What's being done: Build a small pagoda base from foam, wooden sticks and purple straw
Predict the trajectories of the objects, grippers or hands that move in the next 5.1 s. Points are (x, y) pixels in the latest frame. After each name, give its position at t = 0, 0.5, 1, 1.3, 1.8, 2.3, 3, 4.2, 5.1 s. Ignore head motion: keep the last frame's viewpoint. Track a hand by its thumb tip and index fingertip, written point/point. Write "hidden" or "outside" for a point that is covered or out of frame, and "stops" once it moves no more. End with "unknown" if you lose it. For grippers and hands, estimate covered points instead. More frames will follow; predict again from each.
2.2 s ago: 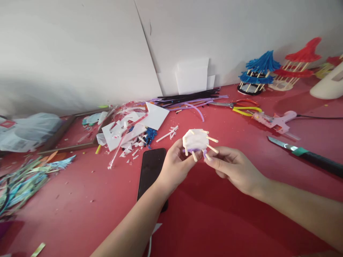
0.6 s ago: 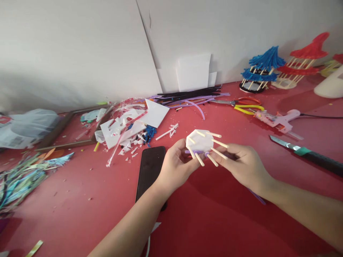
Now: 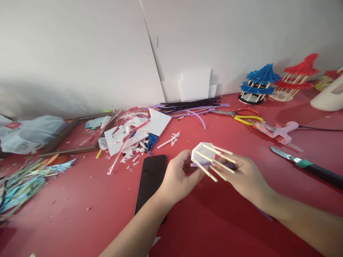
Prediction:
white foam base with wooden sticks: (204, 154) (198, 148) (200, 150) (202, 151) (202, 152) (203, 152) (201, 147) (194, 147) (202, 149)
purple straw: (206, 165) (201, 159) (195, 158) (197, 159) (209, 165) (211, 167) (202, 161) (206, 166) (207, 167)
left hand: (210, 171)/(204, 161) (205, 160)/(200, 157) (206, 161)/(202, 158) (205, 161)/(201, 160) (204, 165)/(202, 161) (208, 168)/(207, 158) (201, 158)/(197, 153) (193, 160)/(190, 151) (203, 163)/(200, 155)
right hand: (212, 163)/(217, 174) (214, 170)/(204, 165) (214, 169)/(205, 169) (216, 167)/(208, 168) (216, 164)/(212, 162) (215, 166)/(210, 165) (214, 169)/(204, 162) (213, 174)/(212, 183) (207, 170)/(207, 175)

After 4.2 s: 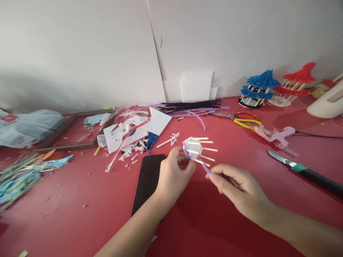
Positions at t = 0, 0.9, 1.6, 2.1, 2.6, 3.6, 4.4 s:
white foam base with wooden sticks: (193, 148) (201, 150) (202, 150) (200, 149) (204, 150) (203, 150) (206, 156)
left hand: (192, 160)/(190, 152) (202, 164)/(199, 156) (204, 164)/(199, 157) (202, 160)/(199, 155) (206, 163)/(204, 159) (206, 161)/(205, 158) (211, 174)/(206, 158)
right hand: (212, 175)/(210, 184) (206, 171)/(205, 175) (206, 167)/(205, 173) (213, 167)/(210, 165) (214, 169)/(209, 165) (217, 167)/(207, 166) (219, 166)/(213, 166)

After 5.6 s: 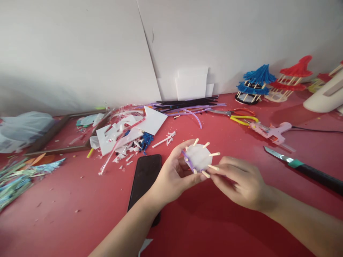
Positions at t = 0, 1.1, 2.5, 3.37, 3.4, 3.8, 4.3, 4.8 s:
white foam base with wooden sticks: (198, 157) (198, 152) (193, 154) (186, 148) (186, 148) (186, 148) (191, 151) (194, 152)
purple straw: (191, 165) (189, 159) (185, 158) (202, 162) (201, 163) (198, 165) (195, 170) (199, 166)
left hand: (206, 177)/(195, 144) (201, 166)/(194, 155) (198, 166)/(197, 161) (188, 164)/(186, 158) (188, 164)/(186, 157) (188, 163)/(186, 158) (197, 164)/(194, 163) (200, 170)/(197, 161)
right hand: (214, 173)/(209, 173) (210, 169)/(201, 165) (206, 166)/(195, 165) (213, 169)/(212, 177) (213, 170)/(211, 176) (210, 177)/(203, 173) (205, 178)/(199, 179) (202, 172)/(199, 163)

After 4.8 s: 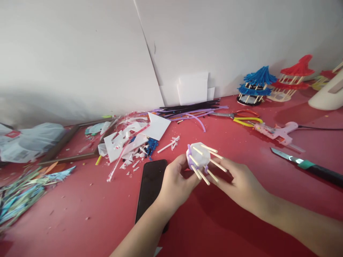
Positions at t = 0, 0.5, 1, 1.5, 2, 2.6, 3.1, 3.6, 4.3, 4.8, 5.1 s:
white foam base with wooden sticks: (199, 156) (200, 157) (203, 158) (204, 159) (205, 158) (204, 160) (205, 161) (204, 157) stops
purple straw: (205, 169) (208, 171) (203, 173) (205, 173) (203, 173) (198, 172) (197, 171) (196, 166) (199, 170) stops
left hand: (207, 173)/(203, 165) (206, 175)/(201, 166) (205, 177)/(204, 167) (211, 179)/(206, 169) (209, 177)/(206, 170) (211, 181)/(208, 170) (210, 181)/(209, 168) (210, 171)/(208, 164) (210, 173)/(206, 168) (211, 178)/(208, 161) (212, 177)/(205, 153)
right hand: (209, 175)/(205, 166) (208, 172)/(211, 176) (207, 174)/(218, 178) (210, 172)/(217, 177) (210, 170)/(218, 177) (213, 169)/(220, 180) (212, 171)/(218, 179) (218, 176)/(212, 175) (218, 169)/(217, 165) (215, 167)/(211, 167) (215, 171)/(211, 170)

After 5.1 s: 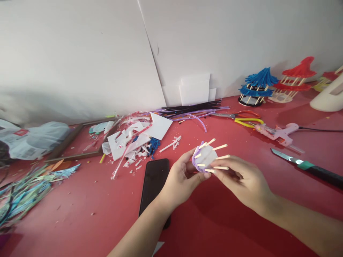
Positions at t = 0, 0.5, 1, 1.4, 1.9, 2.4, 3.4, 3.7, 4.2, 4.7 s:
white foam base with wooden sticks: (205, 157) (200, 154) (202, 157) (198, 152) (191, 149) (191, 151) (202, 154) (204, 157) stops
purple straw: (202, 169) (195, 165) (211, 167) (209, 164) (208, 165) (209, 169) (208, 169) (209, 170) (209, 167) (195, 165)
left hand: (213, 176)/(206, 152) (206, 166)/(203, 158) (208, 168)/(203, 165) (202, 164)/(199, 155) (194, 161)/(190, 148) (192, 164)/(189, 158) (206, 171)/(199, 164) (208, 174)/(201, 166) (205, 173)/(201, 163) (208, 175)/(204, 166)
right hand: (216, 170)/(212, 169) (218, 170)/(211, 167) (213, 165)/(218, 169) (214, 166)/(215, 168) (216, 173)/(216, 176) (218, 181)/(215, 180) (209, 172)/(208, 174) (211, 170)/(207, 171) (213, 169)/(216, 177) (215, 170)/(215, 172)

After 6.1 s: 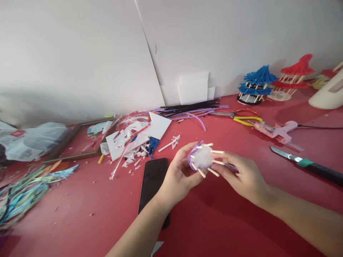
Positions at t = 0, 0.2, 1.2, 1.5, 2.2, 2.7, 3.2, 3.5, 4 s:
white foam base with wooden sticks: (202, 158) (202, 158) (204, 159) (205, 157) (201, 159) (193, 154) (194, 155) (195, 157) (202, 159)
purple straw: (225, 165) (216, 165) (215, 169) (220, 167) (217, 170) (206, 162) (205, 164) (207, 164) (213, 164)
left hand: (209, 172)/(199, 146) (211, 175)/(200, 148) (213, 178)/(203, 149) (211, 175)/(199, 146) (207, 172)/(199, 150) (201, 163)/(190, 145) (198, 165)/(194, 149) (200, 165)/(194, 149) (211, 173)/(200, 154)
right hand: (215, 165)/(212, 158) (215, 165)/(213, 162) (217, 167)/(215, 166) (218, 168)/(213, 167) (216, 172)/(210, 171) (215, 162)/(213, 165) (212, 165)/(211, 173) (213, 165)/(209, 168) (213, 167)/(218, 166)

